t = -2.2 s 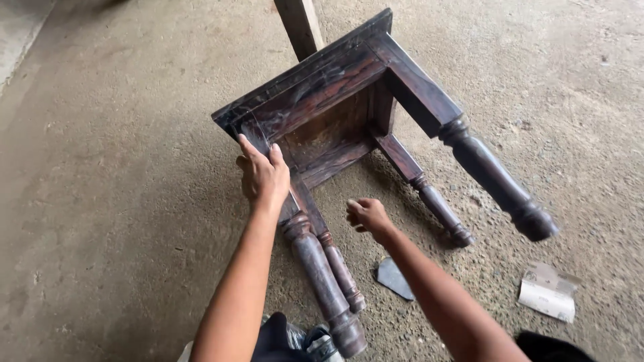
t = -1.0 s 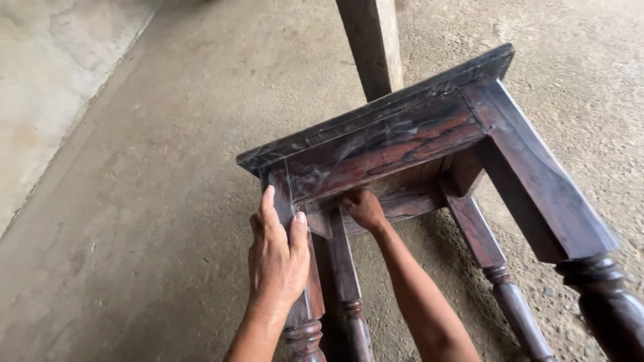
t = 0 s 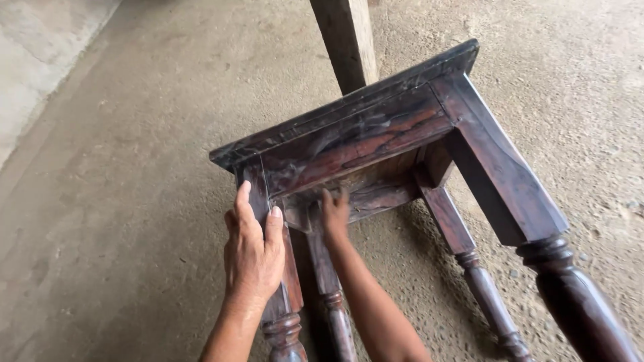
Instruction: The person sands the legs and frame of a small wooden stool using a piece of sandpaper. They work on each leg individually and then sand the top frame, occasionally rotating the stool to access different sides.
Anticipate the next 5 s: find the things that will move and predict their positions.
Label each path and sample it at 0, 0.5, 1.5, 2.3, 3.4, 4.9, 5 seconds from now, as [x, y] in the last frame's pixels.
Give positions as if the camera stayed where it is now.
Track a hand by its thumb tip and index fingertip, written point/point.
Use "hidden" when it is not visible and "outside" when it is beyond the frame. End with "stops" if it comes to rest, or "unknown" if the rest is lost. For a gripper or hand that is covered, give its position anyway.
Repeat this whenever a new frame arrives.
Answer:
dark wooden stool: [372, 183] [375, 184] [371, 189] [366, 193] [359, 186] [373, 188] [372, 187]
left hand: [277, 210]/[243, 183] [278, 206]/[244, 180] [259, 210]/[244, 184] [260, 210]/[244, 184] [256, 202]/[227, 180] [263, 204]/[241, 181] [262, 204]/[240, 181]
right hand: [323, 192]/[330, 187] [425, 147]/[442, 148] [285, 210]/[281, 192] [304, 230]/[291, 215] [413, 343]/[412, 339] [290, 202]/[288, 198] [281, 211]/[281, 205]

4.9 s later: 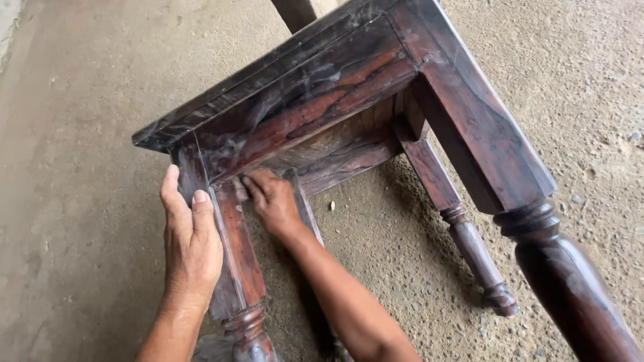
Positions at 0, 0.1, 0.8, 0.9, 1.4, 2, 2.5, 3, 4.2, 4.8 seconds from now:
dark wooden stool: [332, 156] [331, 155] [329, 155] [330, 152] [328, 155] [329, 163] [329, 163] [332, 161] [328, 153] [316, 165]
dark gray sandpaper piece: hidden hidden [257, 202] [267, 171] [261, 181] [254, 192] [254, 195] [254, 198] [245, 185] hidden
left hand: [199, 193]/[171, 167] [197, 193]/[171, 167] [190, 194]/[166, 167] [189, 192]/[165, 165] [190, 192]/[166, 165] [189, 201]/[163, 173] [186, 199]/[161, 171] [189, 196]/[167, 168] [190, 189]/[168, 162] [185, 196]/[151, 166]
right hand: [247, 180]/[245, 176] [237, 192]/[237, 185] [273, 191]/[264, 192] [276, 178]/[272, 166] [238, 179]/[253, 192] [267, 190]/[262, 180] [242, 192]/[239, 186] [264, 187]/[255, 189] [243, 200]/[239, 182] [298, 202]/[284, 203]

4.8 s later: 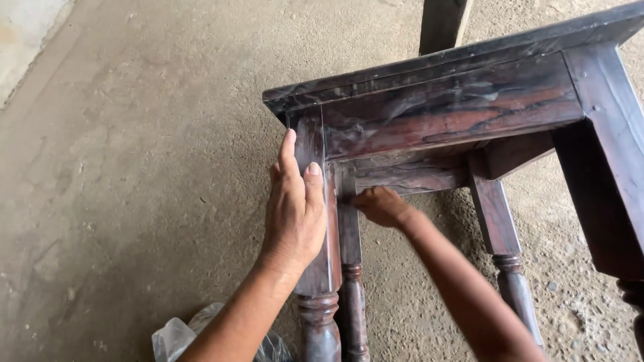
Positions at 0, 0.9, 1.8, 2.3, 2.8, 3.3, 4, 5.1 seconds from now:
dark wooden stool: [453, 176] [446, 170] [449, 166] [438, 183] [457, 176] [449, 166] [446, 175] [447, 179]
left hand: [313, 167]/[285, 130] [338, 188]/[278, 132] [338, 181]/[279, 128] [333, 185]/[285, 134] [344, 181]/[291, 126] [341, 177]/[287, 130] [340, 183]/[290, 132] [346, 185]/[296, 135]
right hand: [356, 203]/[341, 200] [394, 199]/[379, 180] [396, 196]/[390, 194] [401, 187]/[397, 184] [385, 185]/[378, 174] [439, 156]/[467, 143] [434, 138]/[446, 127] [456, 123]/[436, 102]

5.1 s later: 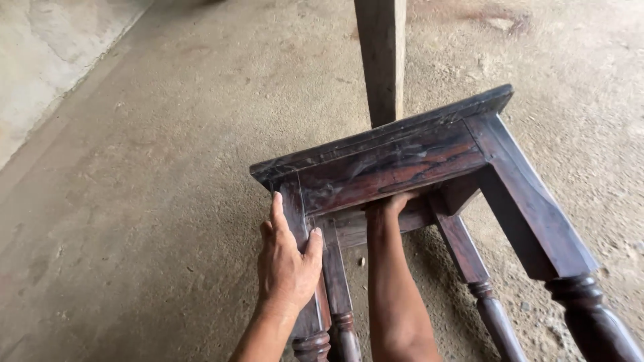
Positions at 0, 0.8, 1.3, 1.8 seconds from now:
right hand: [411, 164]/[392, 147] [426, 163]/[392, 139] [420, 183]/[399, 165] [376, 167]/[353, 157]

